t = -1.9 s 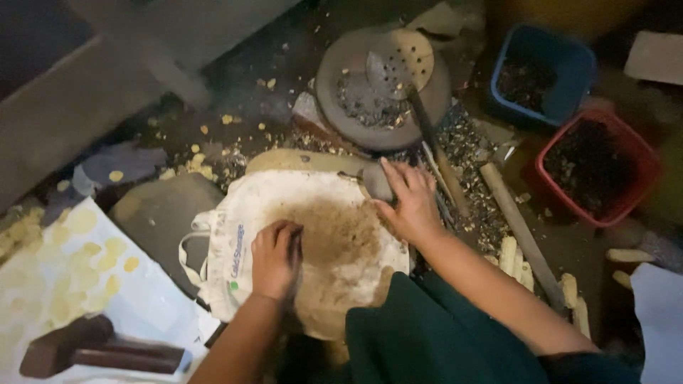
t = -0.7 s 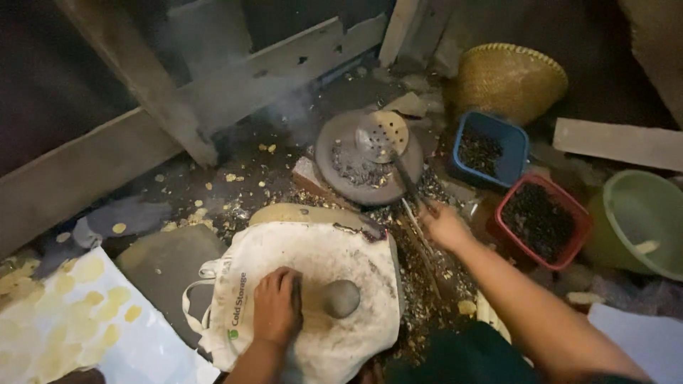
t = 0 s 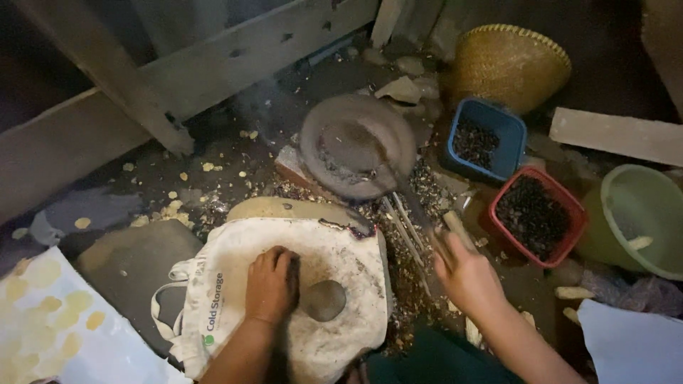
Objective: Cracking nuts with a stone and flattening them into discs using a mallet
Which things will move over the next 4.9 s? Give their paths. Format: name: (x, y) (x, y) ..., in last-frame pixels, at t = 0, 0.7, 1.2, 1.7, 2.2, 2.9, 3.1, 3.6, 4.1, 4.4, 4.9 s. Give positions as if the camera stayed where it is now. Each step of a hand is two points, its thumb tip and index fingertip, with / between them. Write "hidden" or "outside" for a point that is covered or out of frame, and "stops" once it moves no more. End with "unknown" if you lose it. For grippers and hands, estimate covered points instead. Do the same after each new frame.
long-handled perforated metal ladle: (403, 194) (391, 183) (404, 179) (412, 173) (372, 187) (383, 191) (382, 190) (383, 186) (370, 232) (371, 172) (362, 179)
small bunch of roasted nuts: hidden hidden hidden hidden (347, 159) (355, 158) (354, 159) (352, 161) (324, 206) (313, 234) (296, 275)
left hand: (295, 267)/(294, 256) (294, 271)/(295, 257) (291, 268)/(295, 258) (290, 268)/(296, 258) (289, 268)/(295, 258) (293, 267)/(296, 257) (291, 267)/(296, 256) (291, 267)/(297, 257) (309, 274)/(273, 241) (308, 277)/(308, 259) (299, 280)/(295, 273)
right hand: (438, 263)/(441, 248) (425, 219)/(426, 220) (429, 228)/(432, 217) (438, 221)/(445, 213) (418, 231)/(421, 224) (419, 235)/(422, 224) (419, 235)/(422, 224) (423, 239)/(425, 227) (439, 298)/(440, 277) (428, 241)/(435, 224) (330, 328)/(310, 303)

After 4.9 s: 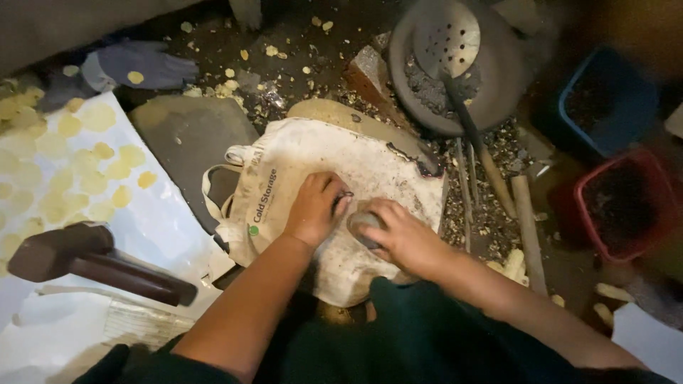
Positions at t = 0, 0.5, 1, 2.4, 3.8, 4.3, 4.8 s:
round grey stone: (366, 227) (371, 199) (378, 191) (366, 178) (348, 176) (353, 176) (372, 170)
small bunch of roasted nuts: (347, 195) (343, 195) (348, 196) (328, 185) (328, 193) (318, 197) (343, 194)
left hand: (349, 201)/(346, 192) (346, 210)/(347, 190) (346, 199)/(342, 193) (325, 196)/(327, 183) (326, 197)/(318, 181) (316, 195)/(316, 191) (322, 189)/(320, 184)
right hand: (375, 256)/(362, 227) (366, 212)/(368, 182) (371, 201)/(385, 180) (359, 193)/(367, 167) (345, 195)/(347, 163) (349, 183)/(357, 161) (366, 185)/(379, 160)

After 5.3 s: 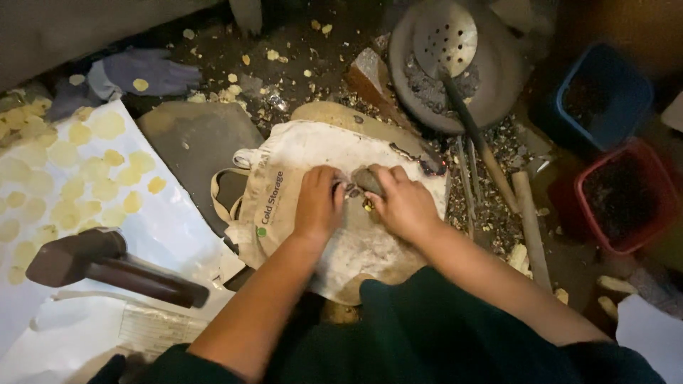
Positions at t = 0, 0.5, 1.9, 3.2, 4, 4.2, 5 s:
round grey stone: (367, 181) (382, 173) (419, 197) stops
dark brown mallet: (107, 269) (107, 269) (107, 269) (107, 269) (166, 238) (156, 195) (161, 206)
small bunch of roasted nuts: (353, 192) (363, 196) (354, 195) (50, 226) hidden hidden hidden
left hand: (346, 188)/(344, 182) (350, 194)/(351, 187) (345, 202)/(339, 200) (51, 192)/(91, 175) (83, 236)/(94, 221) (176, 205)/(178, 198) (131, 230)/(127, 225)
right hand: (371, 195)/(374, 167) (375, 193)/(388, 174) (370, 199)/(371, 192) (324, 215)/(314, 194) (170, 252)/(200, 234) (149, 216)/(197, 190) (174, 218)/(199, 204)

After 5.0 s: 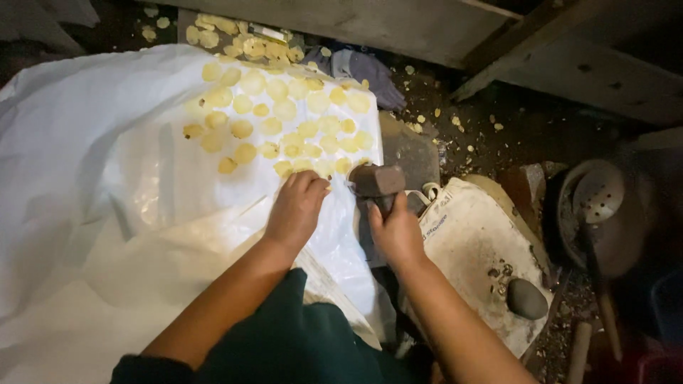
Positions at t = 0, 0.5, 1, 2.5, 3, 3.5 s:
dark brown mallet: (381, 194) (382, 196) (360, 190) (333, 193) (329, 205) (313, 191)
left hand: (328, 192)/(328, 187) (323, 189)/(324, 179) (293, 206)/(292, 194) (257, 201)/(254, 192) (262, 192)/(262, 186) (268, 195)/(267, 192)
right hand: (375, 207)/(393, 207) (377, 210)/(391, 211) (357, 205)/(377, 201) (326, 215)/(349, 204) (326, 222)/(347, 212) (323, 213)/(341, 207)

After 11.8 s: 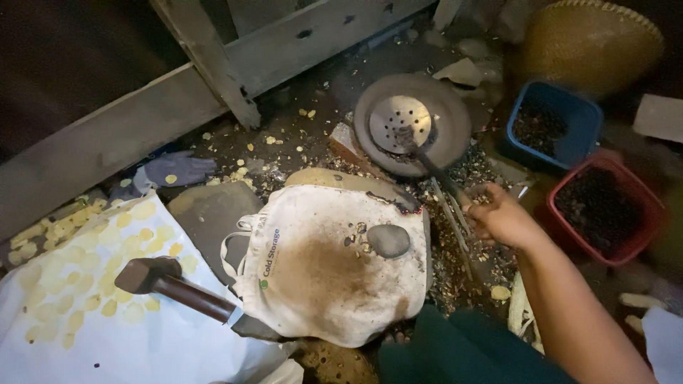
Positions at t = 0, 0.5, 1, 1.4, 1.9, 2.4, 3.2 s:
round grey stone: (387, 240) (387, 240) (387, 240) (387, 240) (387, 240) (383, 236) (359, 231)
long-handled perforated metal ladle: (429, 165) (437, 159) (434, 164) (424, 170) (423, 149) (420, 154) (420, 154)
small bunch of roasted nuts: (403, 135) (405, 125) (404, 131) (380, 144) (358, 195) (340, 238) (340, 228)
right hand: (469, 210)/(473, 195) (464, 201)/(469, 186) (476, 213)/(484, 192) (482, 232)/(482, 203) (468, 203)/(480, 180) (383, 261)/(377, 234) (356, 239)/(362, 219)

